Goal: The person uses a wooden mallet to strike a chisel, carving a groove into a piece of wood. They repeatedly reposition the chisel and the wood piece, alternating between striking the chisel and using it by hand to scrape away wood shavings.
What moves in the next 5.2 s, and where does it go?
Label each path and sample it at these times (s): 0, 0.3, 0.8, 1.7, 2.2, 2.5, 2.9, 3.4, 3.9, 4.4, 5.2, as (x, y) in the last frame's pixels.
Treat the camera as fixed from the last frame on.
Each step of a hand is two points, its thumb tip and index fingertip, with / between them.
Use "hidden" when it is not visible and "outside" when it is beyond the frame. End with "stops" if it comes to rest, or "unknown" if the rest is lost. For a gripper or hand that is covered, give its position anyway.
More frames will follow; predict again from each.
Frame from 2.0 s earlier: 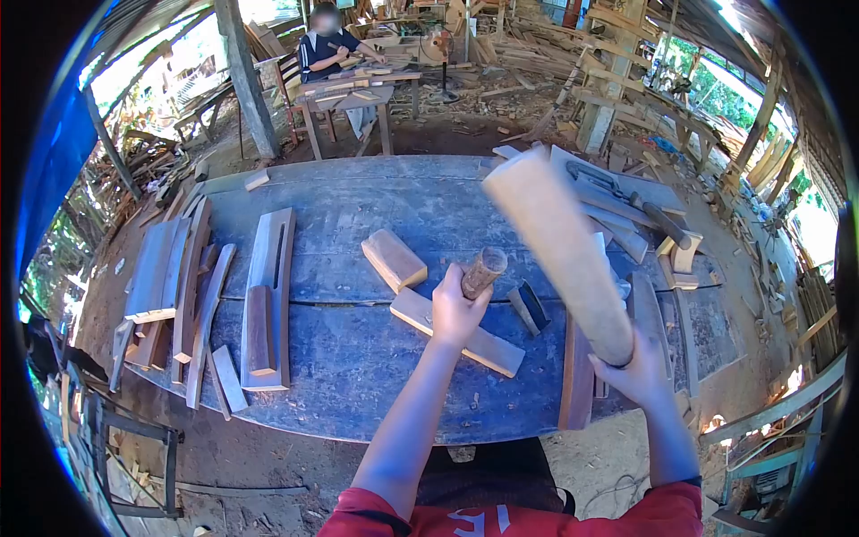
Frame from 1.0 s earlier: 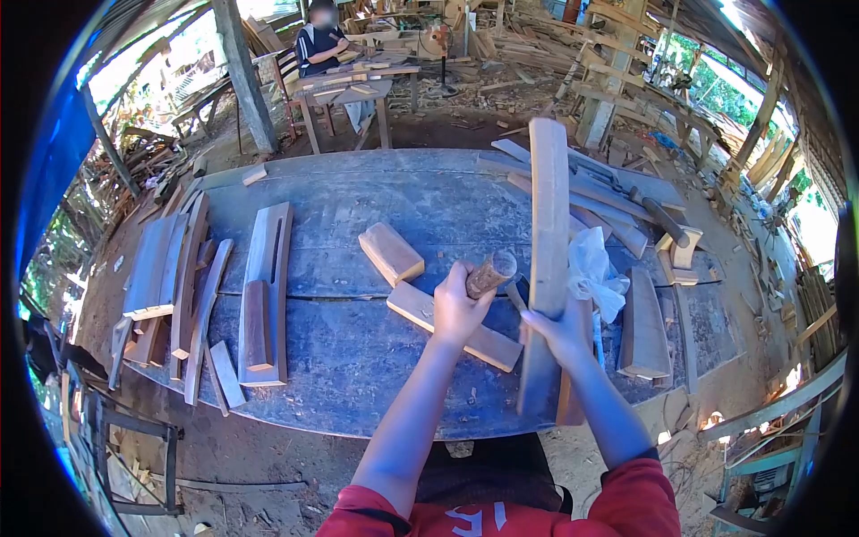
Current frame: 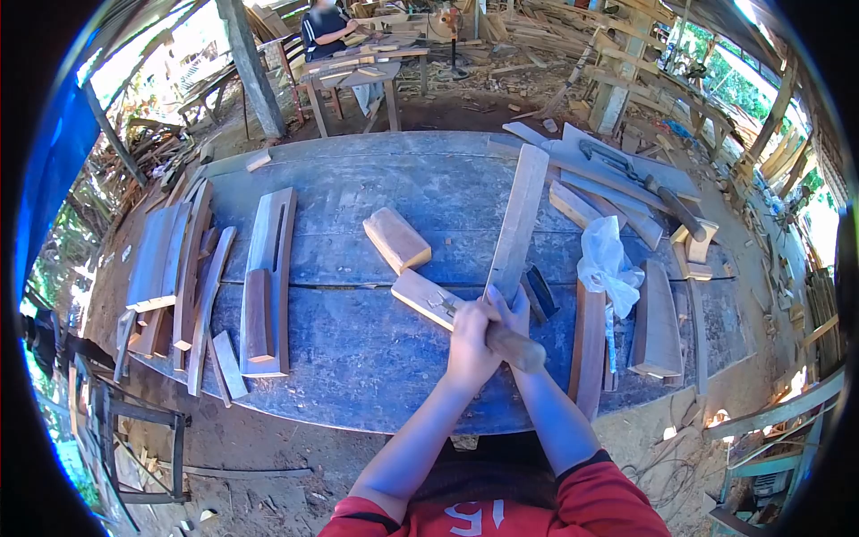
wooden-handled chisel: (502, 340) (410, 263) (402, 263) (379, 264) (392, 288) (399, 289) (344, 265) (388, 274) (398, 276) (406, 274) (405, 273)
left hand: (513, 322)/(496, 320) (436, 262)/(418, 248) (433, 252)/(420, 257) (392, 242)/(384, 248) (414, 269)/(402, 267) (425, 271)/(412, 267) (347, 242)/(334, 244) (412, 259)/(401, 253) (425, 263)/(418, 256) (432, 261)/(426, 255) (434, 261)/(427, 253)

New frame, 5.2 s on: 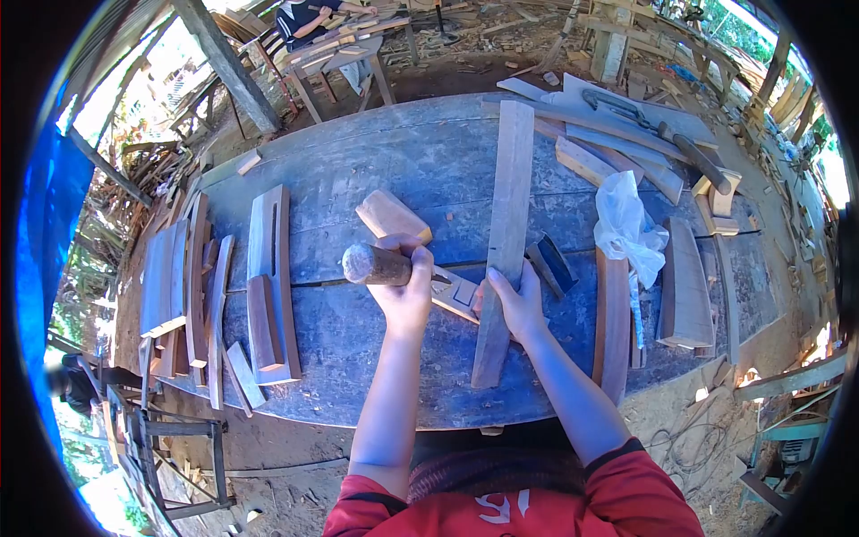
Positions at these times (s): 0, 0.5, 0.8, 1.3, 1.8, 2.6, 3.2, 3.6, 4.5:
wooden-handled chisel: (391, 268) (403, 262) (416, 251) (448, 223) (445, 223) (450, 224) (448, 223) (452, 217) (508, 219)
long wooden mallet bar: (506, 246) (505, 246) (506, 246) (531, 236) (668, 205) (590, 225) (633, 211) (530, 244) (514, 234)
left hand: (422, 251)/(413, 242) (427, 248)/(421, 242) (443, 244)/(437, 232) (468, 227)/(441, 207) (461, 227)/(439, 209) (468, 233)/(444, 204) (462, 229)/(442, 209) (467, 228)/(445, 203) (513, 231)/(493, 198)
right hand: (491, 269)/(497, 262) (491, 270)/(497, 263) (485, 274)/(497, 262) (508, 294)/(528, 254) (669, 323)/(696, 268) (646, 330)/(670, 278) (604, 335)/(632, 288) (520, 252)/(518, 257) (506, 268)/(505, 264)

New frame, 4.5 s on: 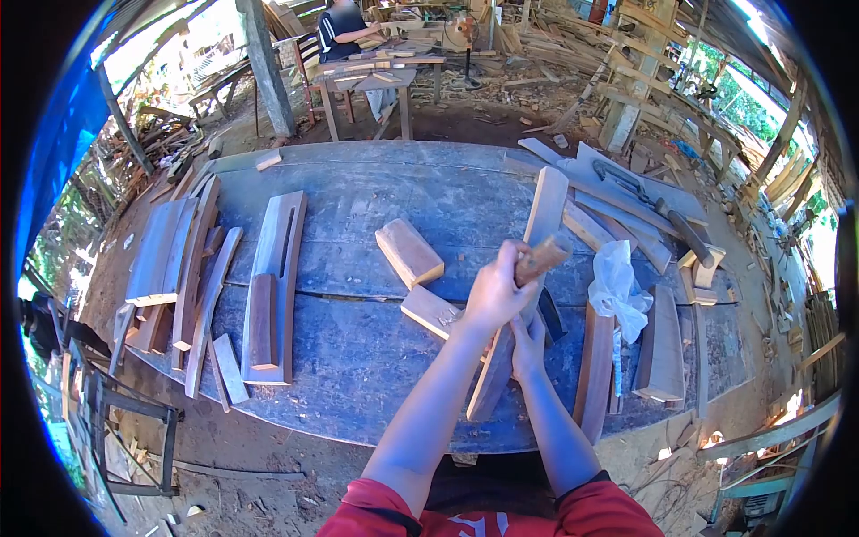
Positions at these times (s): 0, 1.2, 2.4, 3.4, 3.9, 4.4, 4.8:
wooden-handled chisel: (529, 267) (393, 270) (465, 257) (478, 252) stops
long wooden mallet bar: (526, 282) (528, 291) (594, 268) (604, 248) (666, 234) (594, 240) (541, 290)
left hand: (530, 278)/(519, 248) (408, 249)/(409, 258) (484, 257)/(471, 250) stops
right hand: (516, 310)/(513, 307) (500, 318)/(511, 308) (538, 324)/(563, 299) (626, 349)/(644, 304) (617, 339)/(643, 294) (601, 356)/(620, 307) (536, 299)/(531, 302)

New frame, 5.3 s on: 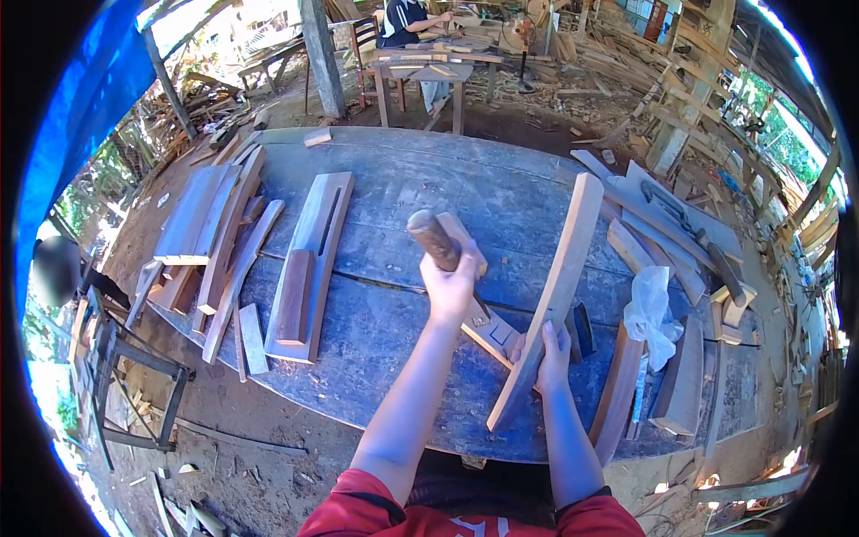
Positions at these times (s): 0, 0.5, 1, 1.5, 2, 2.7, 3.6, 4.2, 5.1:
wooden-handled chisel: (442, 250) (436, 256) (486, 254) (519, 241) (522, 246) (520, 248) (462, 235) (440, 249) (475, 232)
long wooden mallet bar: (554, 302) (554, 302) (555, 302) (681, 235) (650, 270) (656, 257) (537, 303) stops
left hand: (468, 242)/(461, 252) (465, 245)/(460, 256) (508, 255)/(498, 253) (530, 254)/(519, 245) (533, 257)/(523, 245) (531, 259)/(522, 249) (491, 233)/(482, 238) (464, 245)/(432, 230) (494, 243)/(463, 224)
right hand: (552, 321)/(539, 324) (551, 321)/(538, 326) (528, 340)/(537, 324) (652, 343)/(678, 295) (669, 374)/(684, 321) (661, 357)/(684, 316) (513, 336)/(522, 324) stops

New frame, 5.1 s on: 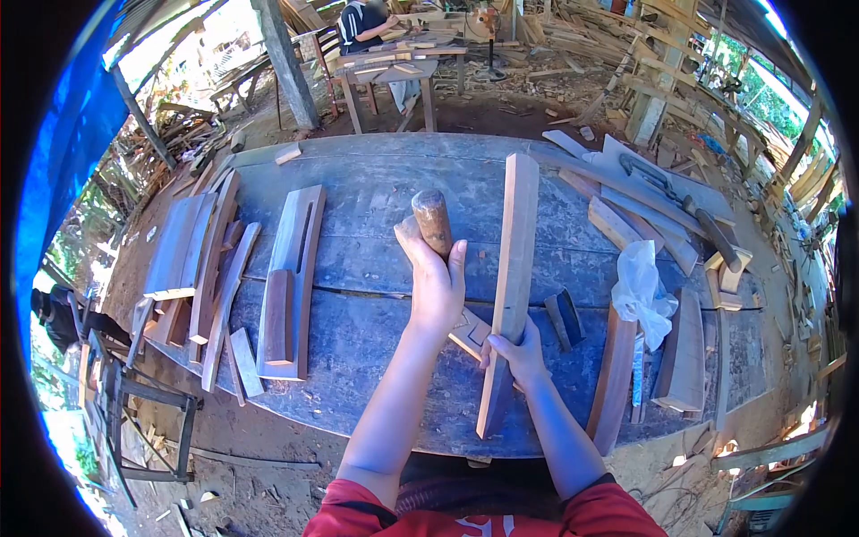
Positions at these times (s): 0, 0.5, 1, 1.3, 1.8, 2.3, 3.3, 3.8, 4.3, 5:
wooden-handled chisel: (436, 232) (465, 235) (468, 238) (465, 242) (455, 243) (457, 249) (440, 242) (421, 246) (428, 234) (451, 227)
long wooden mallet bar: (511, 293) (509, 294) (651, 209) (710, 194) (635, 206) (584, 244) (510, 300) (501, 295) (502, 296) (654, 112)
short wooden workpiece with marked groove: (475, 336) (473, 341) (471, 352) (471, 352) (471, 352) (471, 352) (466, 345) (465, 342) (463, 345) (461, 355)
left hand: (457, 241)/(423, 226) (483, 252)/(451, 232) (481, 257)/(454, 236) (476, 257)/(449, 237) (470, 260)/(441, 239) (471, 260)/(441, 237) (462, 256)/(430, 237) (450, 231)/(438, 245) (457, 230)/(443, 235) (470, 234)/(460, 226)
right hand: (488, 337)/(497, 317) (487, 338)/(497, 316) (629, 325)/(653, 255) (671, 328)/(691, 268) (664, 334)/(673, 273) (668, 340)/(668, 278) (498, 328)/(500, 318) (483, 342)/(489, 320) (486, 348)/(492, 320) (665, 257)/(681, 185)

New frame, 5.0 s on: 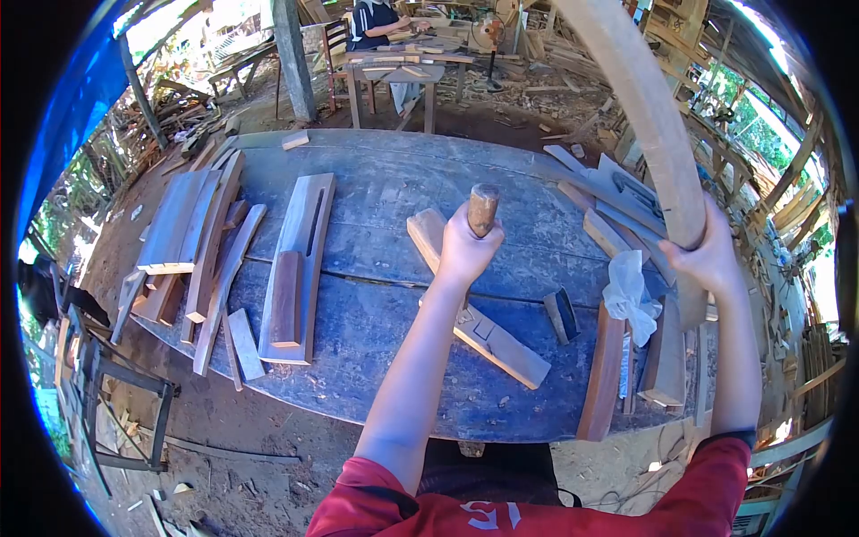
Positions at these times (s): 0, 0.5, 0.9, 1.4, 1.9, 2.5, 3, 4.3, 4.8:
wooden-handled chisel: (481, 219) (471, 217) (474, 219) (470, 221) (473, 223) (445, 225) (438, 235) (474, 223) (467, 225)
long wooden mallet bar: (663, 141) (565, 197) (567, 155) (621, 141) (598, 236) (522, 307) (523, 307) (628, 210) (596, 213)
left hand: (498, 227)/(489, 219) (491, 223)/(482, 215) (491, 224)/(482, 217) (489, 227)/(480, 219) (493, 226)/(482, 223) (467, 222)/(459, 223) (461, 225)/(451, 231) (492, 225)/(480, 217) (486, 224)/(472, 224)
right hand: (664, 253)/(678, 199) (634, 269)/(631, 210) (623, 240)/(625, 176) (639, 236)/(647, 176) (598, 278)/(575, 259) (541, 316)/(506, 323) (533, 314)/(508, 320) (601, 294)/(620, 252) (655, 298)/(656, 246)

